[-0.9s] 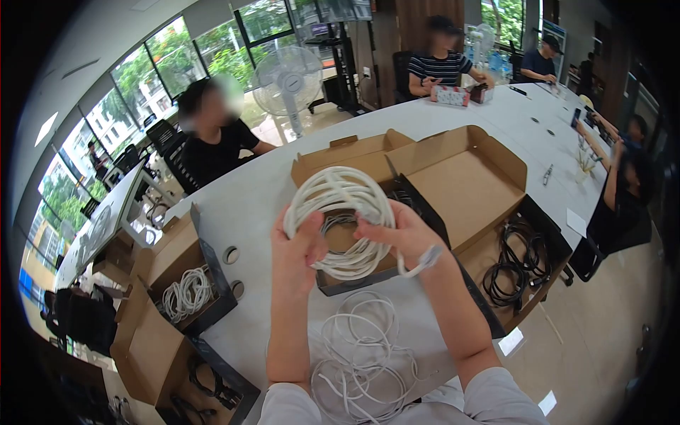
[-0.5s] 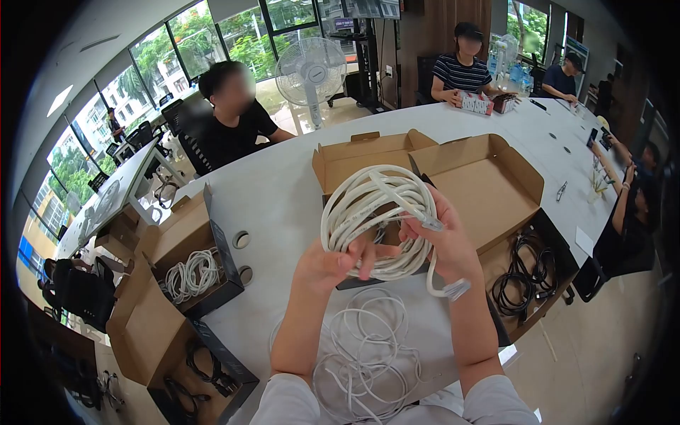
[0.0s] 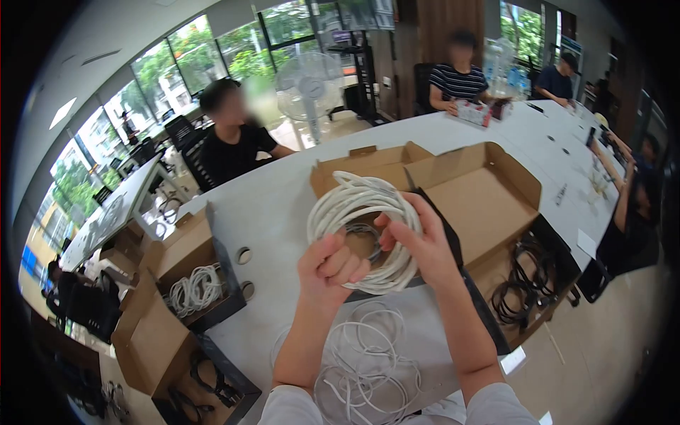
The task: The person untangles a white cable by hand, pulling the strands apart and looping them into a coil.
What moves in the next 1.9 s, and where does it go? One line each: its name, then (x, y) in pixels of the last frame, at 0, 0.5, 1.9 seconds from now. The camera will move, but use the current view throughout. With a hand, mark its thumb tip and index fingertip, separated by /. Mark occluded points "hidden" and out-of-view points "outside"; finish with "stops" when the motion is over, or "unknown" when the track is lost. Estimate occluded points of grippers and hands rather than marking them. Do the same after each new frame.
coiled thick white cable: (363, 233) (333, 230) (342, 232)
left hand: (328, 234)/(329, 250) (277, 223)/(279, 247) (281, 225)/(282, 248)
right hand: (392, 224)/(391, 200) (396, 304)/(370, 204) (391, 257)/(382, 202)

